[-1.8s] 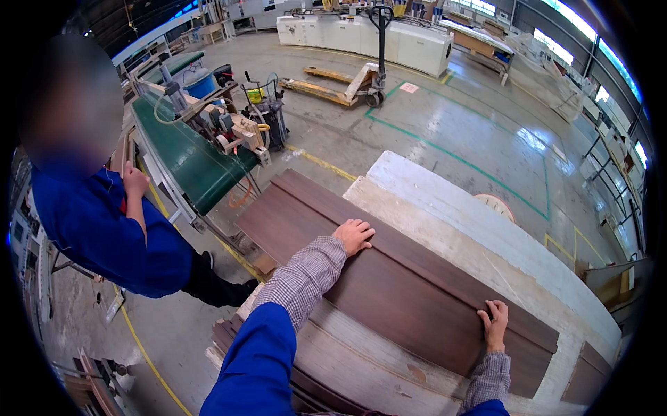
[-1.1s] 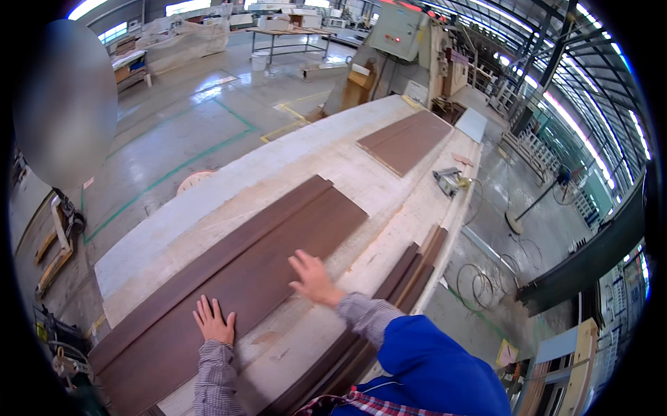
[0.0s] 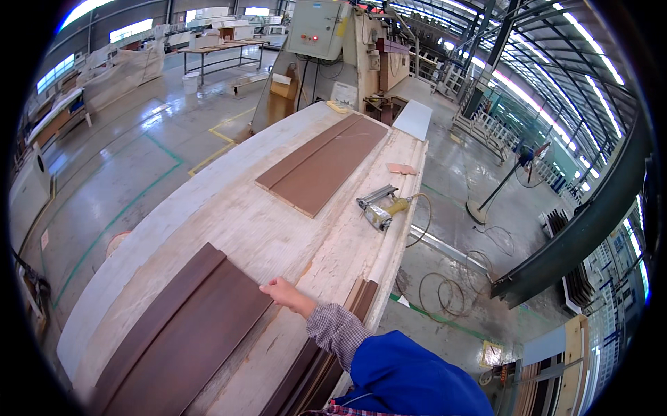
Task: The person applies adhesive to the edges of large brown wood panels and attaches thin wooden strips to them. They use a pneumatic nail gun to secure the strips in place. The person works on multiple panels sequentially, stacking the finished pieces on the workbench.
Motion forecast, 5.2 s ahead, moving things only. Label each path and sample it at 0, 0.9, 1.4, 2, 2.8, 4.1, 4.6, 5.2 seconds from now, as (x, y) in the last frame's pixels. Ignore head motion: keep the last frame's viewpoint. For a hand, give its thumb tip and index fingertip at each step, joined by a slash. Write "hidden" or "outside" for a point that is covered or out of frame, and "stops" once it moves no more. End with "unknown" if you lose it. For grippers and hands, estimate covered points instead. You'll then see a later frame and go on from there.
brown wood panel with attached strip: (182, 333) (252, 273) (298, 205) (319, 162) (342, 162) (348, 157) (328, 179) (323, 203)
pneumatic nail gun: (380, 208) (380, 208) (375, 209) (405, 178) (403, 119) (379, 113) (370, 125) (283, 199)
left hand: (158, 407)/(174, 406) (220, 342)/(220, 340) (301, 250)/(301, 255) (333, 188)/(333, 191) (360, 177)/(358, 178) (350, 158)/(338, 154) (355, 157)/(342, 159) (317, 263)/(306, 278)
right hand: (260, 287)/(269, 284) (316, 238)/(312, 239) (373, 219)/(352, 206) (415, 186)/(403, 177) (407, 121)/(404, 123) (377, 115)/(379, 115) (372, 127)/(371, 126) (284, 202)/(285, 199)

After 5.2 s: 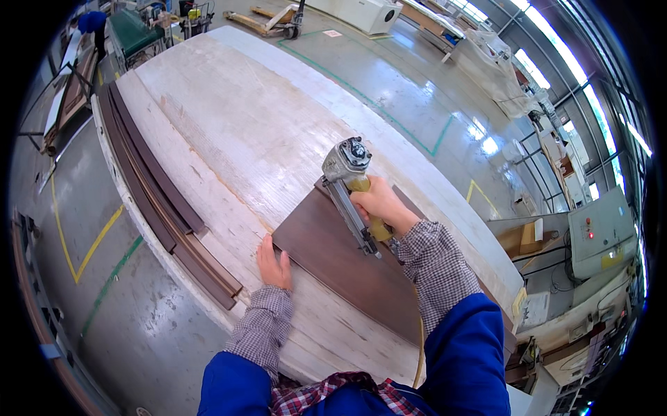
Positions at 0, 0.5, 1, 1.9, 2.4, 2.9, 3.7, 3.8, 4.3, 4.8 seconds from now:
brown wood panel with attached strip: (370, 272) (366, 265) (418, 279) (436, 312) (446, 320) (452, 317) (452, 293) (455, 291) (440, 285) (440, 282)
pneumatic nail gun: (354, 192) (349, 193) (413, 314) (427, 393) (418, 388) stops
left hand: (284, 253)/(268, 237) (290, 258)/(270, 239) (302, 278)/(278, 235) (330, 258)/(316, 217) (327, 189)/(298, 194) (320, 179)/(299, 193) (339, 184)/(336, 199) (349, 188)/(344, 201) (325, 207)/(312, 220) (326, 317)/(316, 303)
right hand: (354, 198)/(359, 200) (351, 200)/(357, 206) (412, 336)/(412, 320) (416, 405)/(430, 389) (462, 366)/(456, 366) (461, 372)/(458, 371) (469, 351)/(459, 359) (465, 362)/(458, 364) (473, 349)/(469, 351) (419, 374)/(421, 368)

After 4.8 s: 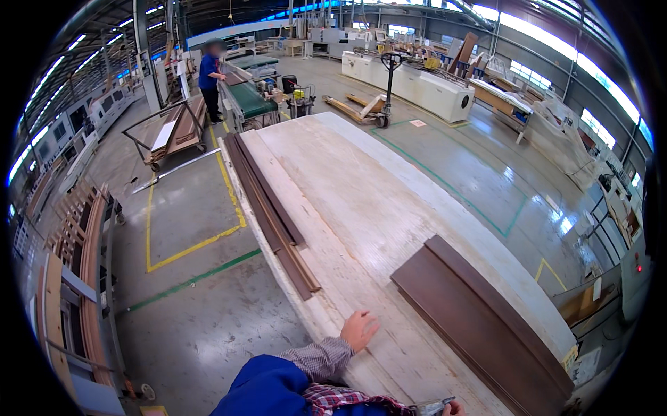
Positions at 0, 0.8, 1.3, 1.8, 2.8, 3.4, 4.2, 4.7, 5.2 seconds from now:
thin brown wooden strip: hidden hidden hidden (248, 196) (255, 204) (242, 176) (250, 175) (246, 175) (242, 169)
thin dark brown wooden strip: (268, 189) (268, 189) (268, 189) (264, 180) (245, 135) stops
thin light brown wooden strip: (267, 216) (267, 216) (267, 216) (267, 216) (261, 183) (228, 131) stops
left hand: (378, 328)/(373, 318) (234, 323)/(231, 330) (220, 261)/(218, 268) (234, 218)/(233, 218) (247, 187)/(255, 177) (260, 194)/(264, 184) (260, 195)/(267, 191) (262, 192)/(262, 190) (252, 200)/(261, 190)
right hand: (448, 406)/(452, 403) (266, 284)/(269, 282) (266, 228)/(267, 219) (288, 220)/(294, 211) (263, 221)/(269, 218) (293, 249)/(298, 253) (293, 247)/(301, 249) (290, 248)/(295, 251) (288, 237)/(292, 244)

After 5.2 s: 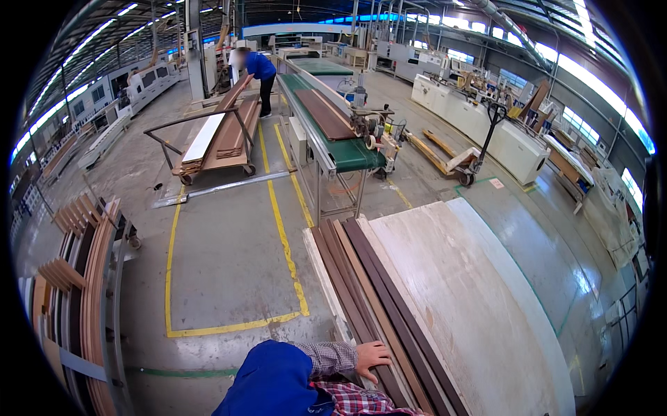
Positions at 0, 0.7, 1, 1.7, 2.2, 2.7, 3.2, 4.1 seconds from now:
thin brown wooden strip: (353, 312) (358, 310) (361, 313) (362, 323) stops
left hand: (377, 380)/(390, 361) (375, 377)/(390, 358) (375, 375)/(389, 360) (375, 378)/(385, 363) (376, 379)/(387, 362) (378, 379)/(392, 361) (387, 371)/(396, 355) (387, 369)/(395, 353)
right hand: (412, 414)/outside outside/(408, 408) (413, 409)/(411, 410) outside/(403, 411) stops

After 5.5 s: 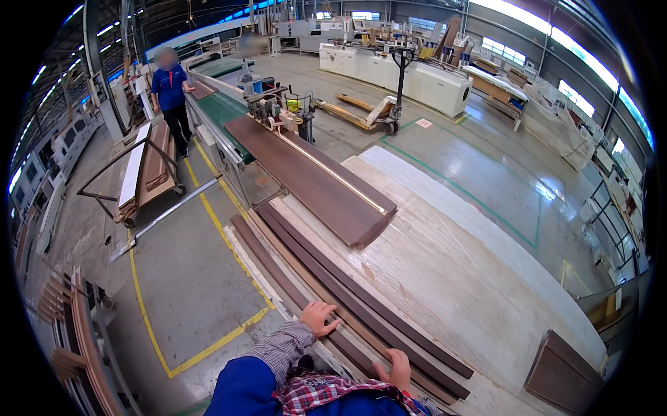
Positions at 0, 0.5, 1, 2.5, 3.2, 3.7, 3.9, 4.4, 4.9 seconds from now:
brown wood panel with glue line: (311, 179) (311, 179) (337, 202) (360, 238) (431, 306) (478, 336) (495, 350) (519, 361) (517, 372)
left hand: (339, 321)/(334, 307) (335, 319)/(331, 307) (335, 326)/(333, 314) (347, 290)/(345, 285) (345, 259)/(353, 262) (419, 314)/(422, 311) (391, 295)/(396, 291) (452, 333)/(447, 329) (506, 379)/(502, 376)
right hand: (375, 364)/(388, 351) (386, 286)/(384, 286) (406, 275)/(400, 281) (476, 335)/(473, 343) (509, 394)/(501, 401) (554, 402)/(549, 408) (570, 411)/(565, 415) unknown

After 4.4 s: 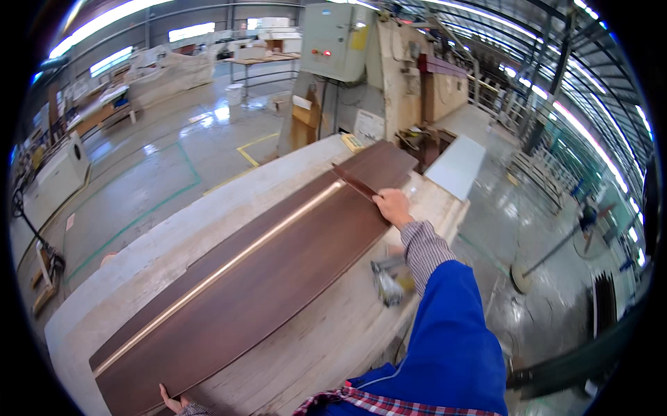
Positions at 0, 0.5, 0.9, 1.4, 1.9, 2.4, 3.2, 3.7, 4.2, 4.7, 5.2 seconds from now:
brown wood panel with glue line: (240, 291) (265, 287) (270, 286) (271, 261) (300, 266) stops
thin brown wooden strip: hidden hidden hidden hidden outside outside (321, 254) (309, 217) (294, 225) (284, 222) (283, 223)
left hand: (156, 386)/(160, 381) (225, 343)/(225, 342) (272, 316)/(270, 317) (319, 273)/(319, 276) outside (291, 390)/(280, 378) (271, 314)/(246, 310) (278, 244)/(269, 227) (276, 237)/(267, 225) (288, 235)/(278, 225) (287, 235)/(276, 227)
right hand: (374, 198)/(378, 201) (388, 179)/(392, 180) (397, 180)/(398, 181) (373, 203)/(369, 199) (308, 378)/(301, 378) (293, 378)/(278, 373) (374, 208)/(366, 195) (359, 182)/(355, 174) (354, 179)/(348, 174) (364, 180)/(358, 173) (363, 182)/(357, 173)

